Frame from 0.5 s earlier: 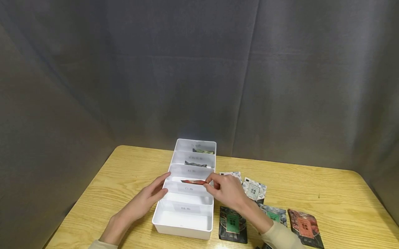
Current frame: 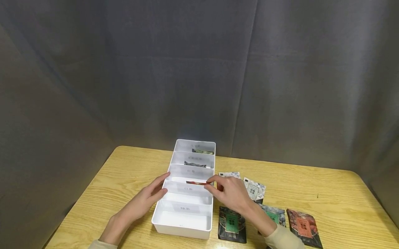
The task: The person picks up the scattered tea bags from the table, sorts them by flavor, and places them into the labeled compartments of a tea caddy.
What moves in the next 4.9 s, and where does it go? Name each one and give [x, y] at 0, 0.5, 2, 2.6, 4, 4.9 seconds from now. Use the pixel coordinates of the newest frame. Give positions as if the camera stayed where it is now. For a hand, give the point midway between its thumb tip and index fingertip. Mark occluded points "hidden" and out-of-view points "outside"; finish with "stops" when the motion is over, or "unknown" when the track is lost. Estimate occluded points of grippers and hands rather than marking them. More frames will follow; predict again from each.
red tea bag: [304, 228] [304, 228] [304, 228] [304, 228] [291, 202] [251, 189]
right hand: [206, 182] [228, 180] [294, 209] [298, 215] [295, 198] [257, 185]

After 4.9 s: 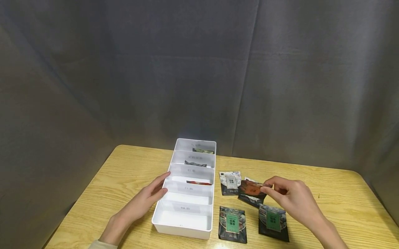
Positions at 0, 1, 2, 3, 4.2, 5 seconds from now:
red tea bag: [252, 190] [217, 174] [199, 174] [197, 180] stops
right hand: [258, 186] [226, 169] [208, 169] [205, 179] [229, 170] [237, 172]

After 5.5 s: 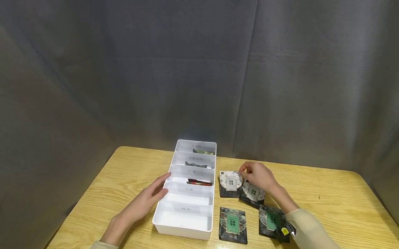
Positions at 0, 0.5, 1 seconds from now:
white and black tea bag: [231, 183] [230, 183] [222, 177]

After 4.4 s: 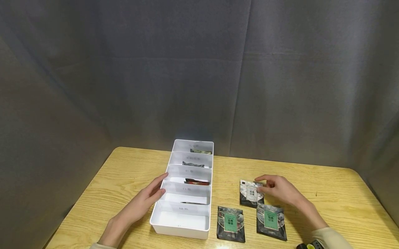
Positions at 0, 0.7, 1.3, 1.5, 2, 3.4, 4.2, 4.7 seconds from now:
white and black tea bag: [251, 194] [252, 193] [244, 193] [241, 191] [223, 188] [192, 201] [195, 201] [195, 201]
right hand: [253, 181] [259, 182] [256, 182] [253, 182] [238, 181] [203, 200] [221, 203] [232, 207]

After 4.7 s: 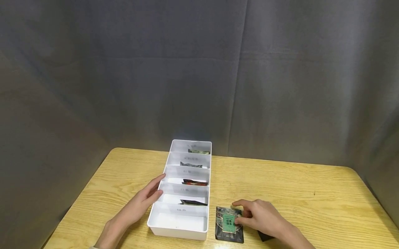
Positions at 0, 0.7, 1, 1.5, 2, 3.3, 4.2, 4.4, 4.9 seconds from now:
green and black tea bag: [229, 223] [230, 224] [229, 223] [235, 225] [225, 211] [193, 224] [187, 224] [187, 224] [187, 219]
right hand: [231, 207] [237, 213] [238, 213] [239, 209] [235, 197] [217, 219] [208, 223] [207, 224] [204, 217]

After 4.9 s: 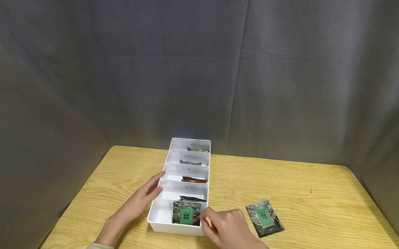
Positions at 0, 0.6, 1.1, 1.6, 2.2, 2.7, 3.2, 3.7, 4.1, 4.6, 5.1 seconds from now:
green and black tea bag: [264, 218] [264, 218] [264, 218] [264, 218] [264, 218] [264, 218] [264, 218] [264, 216] [261, 213] [242, 199] [214, 196]
right hand: [203, 213] [202, 206] [197, 205] [199, 214] [222, 201] [257, 196] [263, 200] [264, 203] [265, 198] [252, 196] [229, 196]

